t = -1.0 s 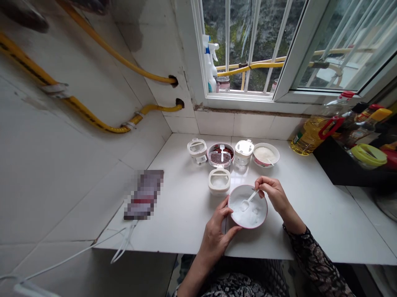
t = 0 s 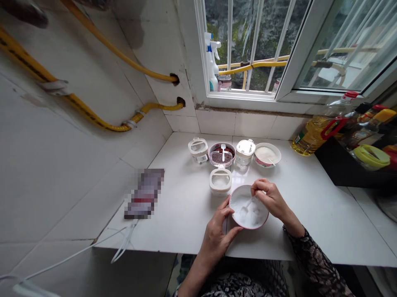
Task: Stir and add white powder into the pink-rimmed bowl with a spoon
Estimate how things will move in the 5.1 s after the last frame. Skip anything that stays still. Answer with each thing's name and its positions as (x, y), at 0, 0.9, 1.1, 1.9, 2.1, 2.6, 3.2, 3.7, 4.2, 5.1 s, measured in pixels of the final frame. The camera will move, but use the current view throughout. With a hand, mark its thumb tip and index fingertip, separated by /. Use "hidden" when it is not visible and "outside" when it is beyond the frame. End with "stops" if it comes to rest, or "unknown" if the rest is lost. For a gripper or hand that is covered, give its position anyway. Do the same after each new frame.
small white plastic spoon: (249, 202) (236, 182) (245, 180) (249, 197) (249, 195) (237, 178) (250, 195) (249, 196) (248, 190) (252, 192)
right hand: (256, 192)/(254, 199) (245, 184)/(236, 186) (259, 181)/(253, 183) (259, 188)/(256, 191) (259, 185)/(257, 188) (247, 181)/(242, 180) (256, 189)/(253, 195) (259, 188)/(255, 192) (258, 183)/(256, 185) (260, 185)/(257, 192)

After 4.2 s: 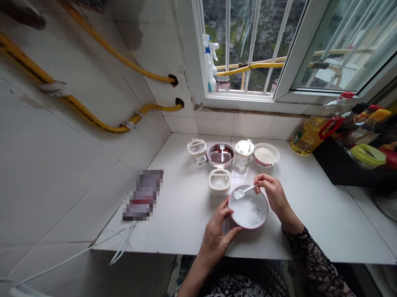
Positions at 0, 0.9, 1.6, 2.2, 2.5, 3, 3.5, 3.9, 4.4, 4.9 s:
small white plastic spoon: (247, 190) (251, 192) (247, 196) (248, 195) (248, 195) (239, 176) (246, 184) (242, 204) (248, 195) (246, 189)
right hand: (257, 183)/(255, 185) (259, 185)/(256, 191) (258, 187)/(254, 191) (258, 185)/(256, 189) (258, 185)/(256, 188) (250, 177)/(248, 177) (260, 181)/(255, 185) (248, 195)/(244, 202) (258, 185)/(255, 191) (256, 182)/(254, 185)

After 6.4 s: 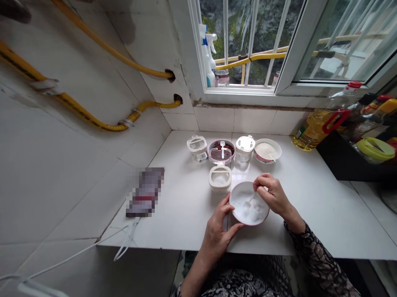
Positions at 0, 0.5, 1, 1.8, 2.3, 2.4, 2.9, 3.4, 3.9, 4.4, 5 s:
small white plastic spoon: (252, 199) (252, 196) (244, 183) (251, 190) (247, 195) (249, 195) (249, 195) (250, 191) (251, 189) (232, 179) (247, 194)
right hand: (258, 187)/(256, 194) (260, 186)/(257, 191) (256, 177)/(254, 179) (261, 183)/(257, 190) (259, 186)/(257, 194) (258, 186)/(257, 194) (261, 187)/(259, 192) (263, 184)/(260, 188) (263, 182)/(261, 186) (247, 181)/(238, 186) (254, 188)/(253, 195)

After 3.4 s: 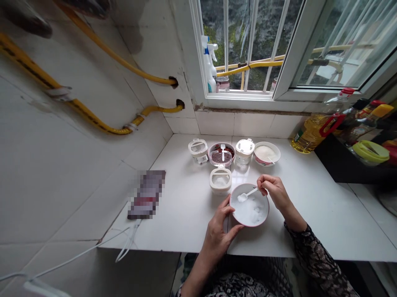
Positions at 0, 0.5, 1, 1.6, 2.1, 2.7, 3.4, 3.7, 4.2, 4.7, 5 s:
small white plastic spoon: (250, 193) (250, 190) (232, 180) (247, 195) (250, 198) (245, 208) (252, 191) (248, 188) (236, 181) (247, 189) (245, 196)
right hand: (262, 185)/(260, 189) (262, 184)/(260, 187) (246, 183)/(238, 187) (254, 189)/(253, 197) (257, 190)/(255, 198) (253, 199)/(254, 208) (264, 185)/(262, 189) (260, 183)/(259, 185) (248, 184)/(239, 187) (254, 186)/(249, 190) (252, 190)/(247, 194)

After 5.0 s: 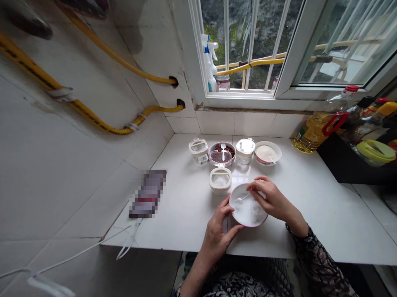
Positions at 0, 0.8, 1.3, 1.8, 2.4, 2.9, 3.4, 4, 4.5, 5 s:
small white plastic spoon: (245, 196) (250, 194) (248, 196) (250, 195) (248, 188) (230, 178) (251, 183) (256, 195) (254, 195) (249, 198)
right hand: (252, 190)/(247, 194) (259, 184)/(254, 187) (254, 187)/(250, 192) (258, 184)/(255, 187) (255, 178)/(254, 180) (244, 180)/(234, 180) (260, 179)/(256, 182) (261, 187)/(257, 194) (259, 186)/(255, 192) (255, 189)/(250, 195)

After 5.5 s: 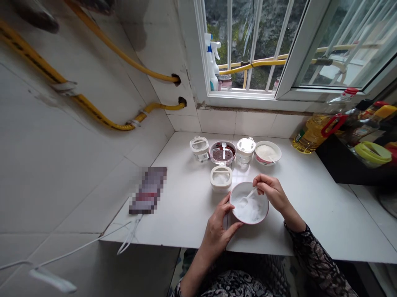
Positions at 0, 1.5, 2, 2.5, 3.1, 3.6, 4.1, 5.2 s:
small white plastic spoon: (250, 195) (247, 195) (244, 176) (243, 180) (247, 193) (250, 190) (240, 173) (246, 199)
right hand: (258, 185)/(254, 188) (256, 187)/(253, 192) (256, 175)/(252, 176) (258, 179)/(252, 184) (256, 187)/(252, 193) (259, 182)/(257, 185) (252, 173)/(249, 174) (255, 189)/(252, 196)

